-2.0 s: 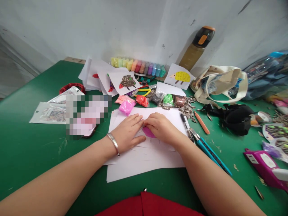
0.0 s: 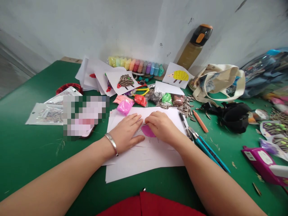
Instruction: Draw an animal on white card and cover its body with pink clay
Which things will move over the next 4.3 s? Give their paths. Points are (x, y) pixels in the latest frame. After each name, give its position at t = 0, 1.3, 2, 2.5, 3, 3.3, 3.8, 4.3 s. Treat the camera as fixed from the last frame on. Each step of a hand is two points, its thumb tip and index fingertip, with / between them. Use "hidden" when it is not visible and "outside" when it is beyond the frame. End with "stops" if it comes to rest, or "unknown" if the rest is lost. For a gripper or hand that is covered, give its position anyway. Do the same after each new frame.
dark sunflower seed: hidden (152, 122) (157, 123) (159, 122) (157, 133) (153, 138) (152, 137) (150, 137)
right hand: (150, 122)/(146, 125) (157, 120)/(153, 123) (161, 122)/(156, 125) (163, 121)/(158, 124) (161, 134)/(157, 136) (159, 138)/(154, 139) (157, 136)/(154, 140) (156, 137)/(153, 141)

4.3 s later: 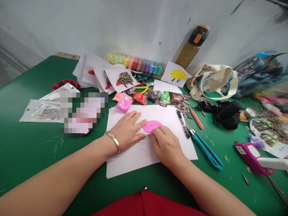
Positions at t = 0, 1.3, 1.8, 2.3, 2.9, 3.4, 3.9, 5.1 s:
dark sunflower seed: (149, 134) (145, 133) hidden hidden (150, 128) (148, 135) (153, 128) (160, 126)
left hand: (144, 135)/(145, 121) (146, 137)/(145, 121) (146, 143)/(145, 121) (146, 142)/(145, 121) (146, 144)/(145, 120) (146, 143)/(147, 121) (146, 143)/(150, 127) (147, 147)/(152, 130)
right hand: (155, 133)/(152, 137) (149, 132)/(150, 138) (149, 131)/(150, 136) (146, 128)/(146, 132) (152, 128)/(155, 134) (153, 136)/(152, 140) (161, 128)/(158, 129) (165, 126)/(160, 126)

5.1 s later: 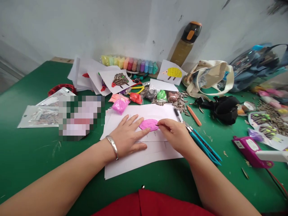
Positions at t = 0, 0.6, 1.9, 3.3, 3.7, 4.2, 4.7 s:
right hand: (162, 125)/(157, 125) (158, 127)/(154, 129) (161, 126)/(157, 129) (165, 124)/(161, 127) (164, 124)/(160, 128) (167, 122)/(162, 123) (166, 124)/(160, 125)

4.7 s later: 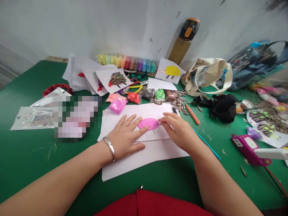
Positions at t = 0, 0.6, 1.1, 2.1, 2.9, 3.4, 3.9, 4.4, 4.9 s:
dark sunflower seed: (160, 124) hidden hidden hidden hidden hidden (147, 126) (137, 132) (137, 130)
right hand: (164, 124)/(159, 125) (162, 125)/(154, 124) (158, 126)/(151, 125) (155, 128)/(148, 127) (149, 138)/(140, 137) (147, 137)/(139, 137) (150, 128)/(145, 129) (141, 131)/(140, 135) (140, 129)/(141, 134)

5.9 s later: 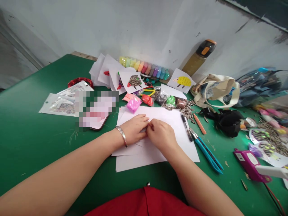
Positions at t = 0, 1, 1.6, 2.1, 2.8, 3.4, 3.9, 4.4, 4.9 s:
dark sunflower seed: (148, 125) (155, 126) hidden hidden hidden (150, 123) (150, 126) (152, 127) (155, 127)
left hand: (149, 133)/(152, 130) (147, 135)/(151, 123) (147, 134)/(152, 117) (148, 133)/(154, 116) (148, 134)/(154, 118) (148, 134)/(154, 117) (148, 134)/(153, 119) (149, 133)/(152, 128) (149, 134)/(153, 126)
right hand: (152, 126)/(151, 130) (159, 127)/(158, 131) (158, 121)/(151, 123) (154, 121)/(149, 125) (152, 123)/(150, 128) (155, 122)/(152, 126) (155, 127)/(152, 131) (152, 128)/(149, 131) (154, 128)/(153, 132)

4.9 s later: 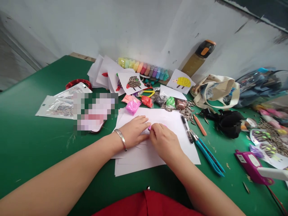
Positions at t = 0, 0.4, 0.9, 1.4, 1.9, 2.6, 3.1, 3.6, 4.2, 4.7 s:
dark sunflower seed: (155, 129) (157, 129) (154, 134) (152, 133) (152, 132) hidden hidden hidden (155, 136) (154, 135)
right hand: (154, 130)/(153, 134) (162, 132)/(159, 132) (158, 134)/(157, 138) (156, 134)/(156, 140) (155, 132)/(156, 138) (154, 131)/(154, 135) (154, 132)/(154, 136) (154, 131)/(154, 135) (160, 138)/(159, 143) (159, 136)/(160, 141)

